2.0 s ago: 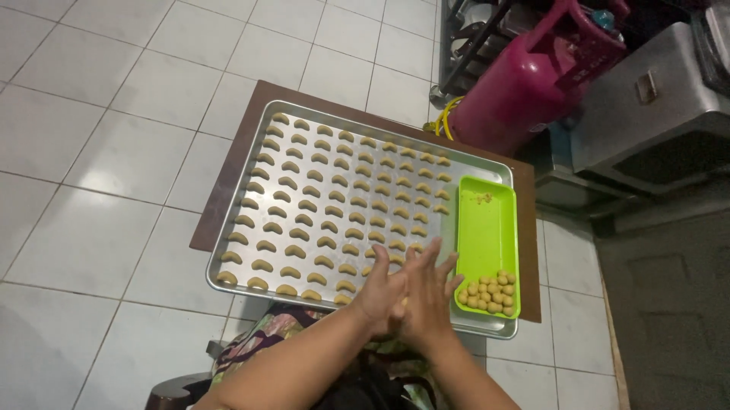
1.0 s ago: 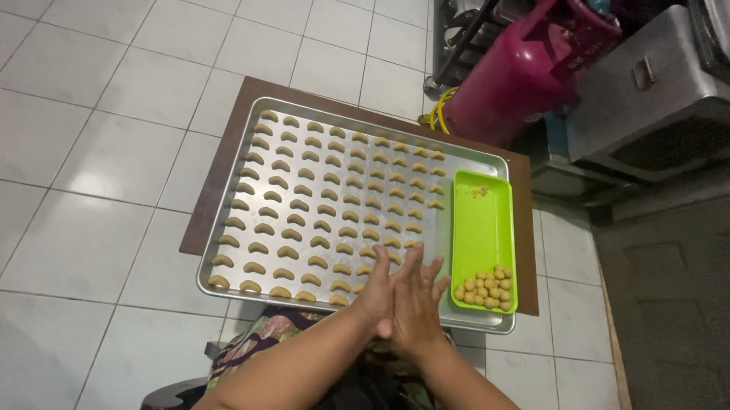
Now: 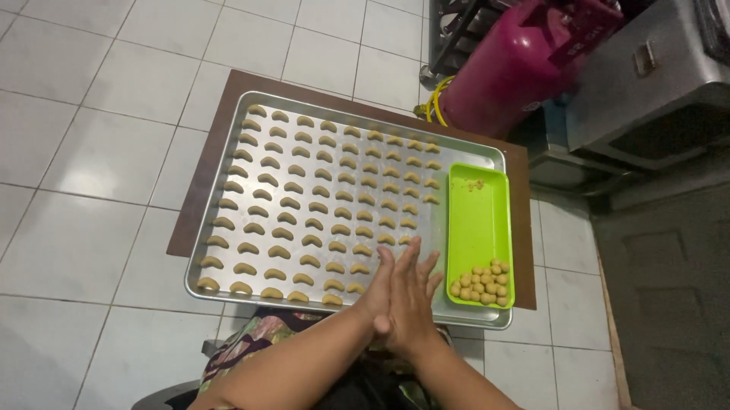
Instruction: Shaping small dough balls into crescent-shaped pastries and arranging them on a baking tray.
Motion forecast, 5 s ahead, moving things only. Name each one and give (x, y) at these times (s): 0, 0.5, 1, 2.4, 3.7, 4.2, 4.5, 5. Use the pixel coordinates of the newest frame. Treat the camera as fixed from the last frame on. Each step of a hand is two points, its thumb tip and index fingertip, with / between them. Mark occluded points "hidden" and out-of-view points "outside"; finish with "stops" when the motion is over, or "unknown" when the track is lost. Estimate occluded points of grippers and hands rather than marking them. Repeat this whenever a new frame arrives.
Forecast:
small dough piece: hidden hidden hidden hidden hidden (461, 274) (409, 289) hidden
left hand: (378, 247)/(418, 237) (377, 249)/(427, 254) (378, 247)/(428, 239) (426, 247)/(419, 227) (403, 229)/(399, 228) (401, 228)/(409, 235) (395, 240)/(432, 258) (380, 349)/(404, 251)
right hand: (378, 319)/(407, 247) (400, 265)/(437, 232) (388, 312)/(412, 245) (415, 289)/(413, 287) (463, 285)/(470, 287) (459, 280)/(463, 271) (423, 279)/(419, 267) (392, 302)/(422, 239)

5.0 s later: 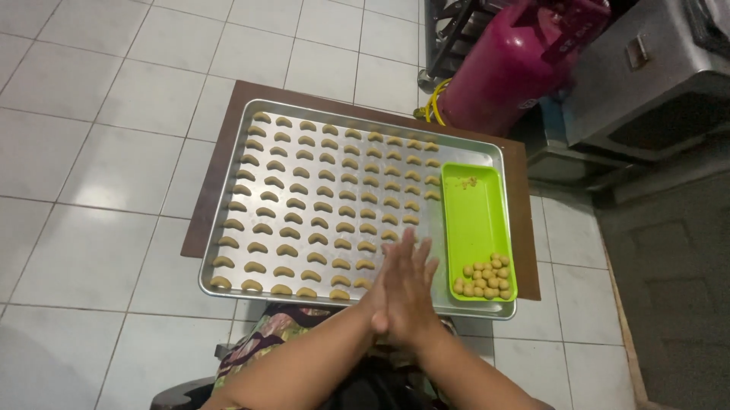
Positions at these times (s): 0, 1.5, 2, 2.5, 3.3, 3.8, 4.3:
left hand: (383, 336)/(402, 242) (370, 231)/(422, 234) (387, 243)/(425, 226) (377, 242)/(437, 230) (373, 232)/(432, 235) (354, 236)/(410, 236) (387, 226)/(391, 212)
right hand: (394, 294)/(421, 233) (397, 277)/(436, 227) (395, 288)/(430, 235) (404, 289)/(431, 233) (399, 274)/(434, 224) (414, 280)/(429, 245) (387, 287)/(388, 275)

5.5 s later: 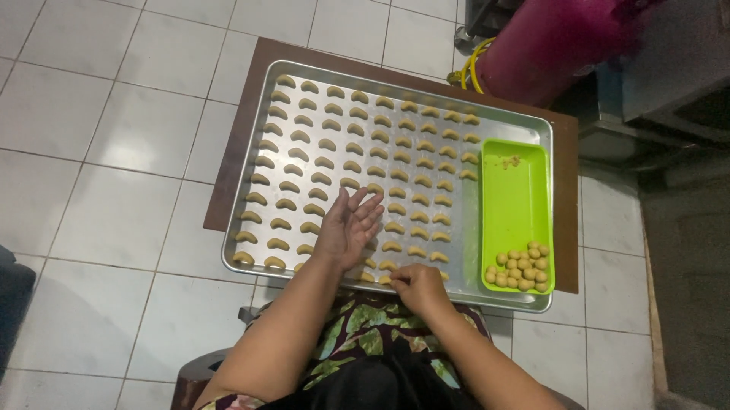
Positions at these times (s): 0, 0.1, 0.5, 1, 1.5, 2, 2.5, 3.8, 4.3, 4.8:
left hand: (338, 185)/(363, 188) (344, 187)/(367, 191) (370, 190)/(389, 195) (405, 202)/(426, 212) (408, 207)/(459, 222) (391, 223)/(457, 234) (411, 288)/(451, 213) (416, 212)/(489, 242) (419, 199)/(475, 202) (410, 200)/(477, 215)
right hand: (393, 284)/(392, 280) (395, 283)/(391, 279) (468, 260)/(466, 254) (479, 252)/(481, 243) (398, 268)/(427, 210) (420, 267)/(449, 214) (412, 264)/(452, 220) (443, 251)/(488, 194) (419, 285)/(462, 216) (459, 245)/(487, 195)

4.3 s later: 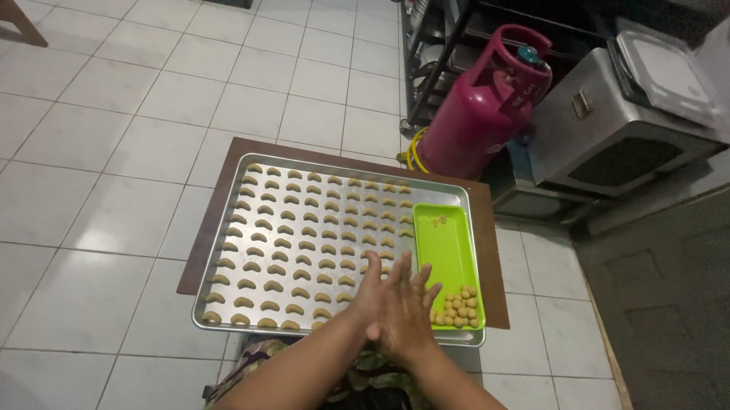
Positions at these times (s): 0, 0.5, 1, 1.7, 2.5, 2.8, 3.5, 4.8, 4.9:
small dough piece: hidden hidden hidden hidden hidden hidden (375, 289) (408, 285) (408, 279)
left hand: (366, 252)/(414, 252) (358, 254)/(417, 262) (359, 255)/(399, 238) (358, 261)/(402, 247) (348, 257)/(400, 244) (350, 285)/(395, 243) (337, 254)/(383, 255) (382, 271)/(377, 259) (382, 272)/(377, 259)
right hand: (368, 326)/(400, 263) (399, 288)/(422, 244) (374, 294)/(403, 250) (371, 307)/(400, 253) (398, 270)/(421, 233) (370, 297)/(393, 245) (377, 308)/(384, 276) (409, 290)/(412, 284) (409, 285)/(412, 279)

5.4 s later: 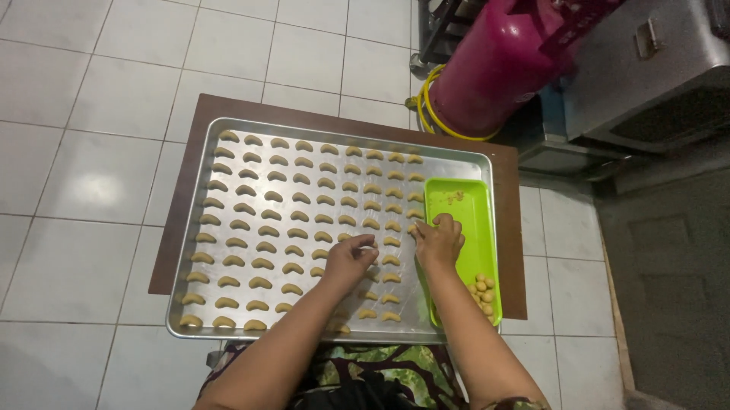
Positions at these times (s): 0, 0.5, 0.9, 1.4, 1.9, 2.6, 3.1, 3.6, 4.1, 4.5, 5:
left hand: (376, 255)/(372, 240) (381, 254)/(377, 238) (390, 252)/(385, 239) (382, 245)/(386, 241) (356, 237)/(391, 231) (350, 256)/(400, 244) (359, 255)/(429, 267) (351, 304)/(391, 257) (356, 258)/(411, 247) (356, 250)/(422, 245) (366, 242)/(422, 238)
right hand: (414, 230)/(418, 226) (453, 249)/(453, 244) (455, 291)/(456, 290) (448, 273)/(452, 266) (350, 333)/(379, 246) (346, 345)/(376, 267) (390, 291)/(428, 231) (377, 313)/(417, 243) (397, 296)/(433, 234) (389, 296)/(425, 233) (395, 269)/(427, 220)

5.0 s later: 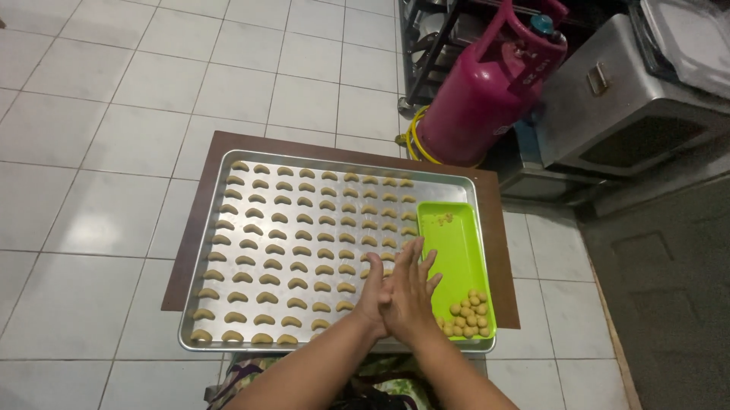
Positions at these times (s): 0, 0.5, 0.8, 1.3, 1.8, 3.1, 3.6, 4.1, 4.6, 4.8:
green plastic tray of dough balls: (455, 269) (455, 269) (455, 269) (455, 269) (455, 269) (455, 269) (449, 255) stops
small dough piece: hidden (404, 279) (406, 288) (410, 273) (412, 252) stops
left hand: (367, 254)/(418, 249) (374, 246)/(413, 243) (398, 252)/(407, 243) (389, 244)/(396, 242) (370, 238)/(371, 235) (364, 354)/(360, 344) (362, 332)/(359, 333) (357, 328)/(356, 329) (356, 319)/(354, 322) (355, 317)/(353, 320)
right hand: (395, 275)/(421, 232) (400, 294)/(403, 274) (404, 306)/(400, 291) (409, 286)/(408, 278) (412, 261)/(415, 255) (393, 354)/(398, 355) (393, 341)/(389, 336) (383, 333)/(381, 337) (385, 327)/(379, 331) (386, 327)/(381, 331)

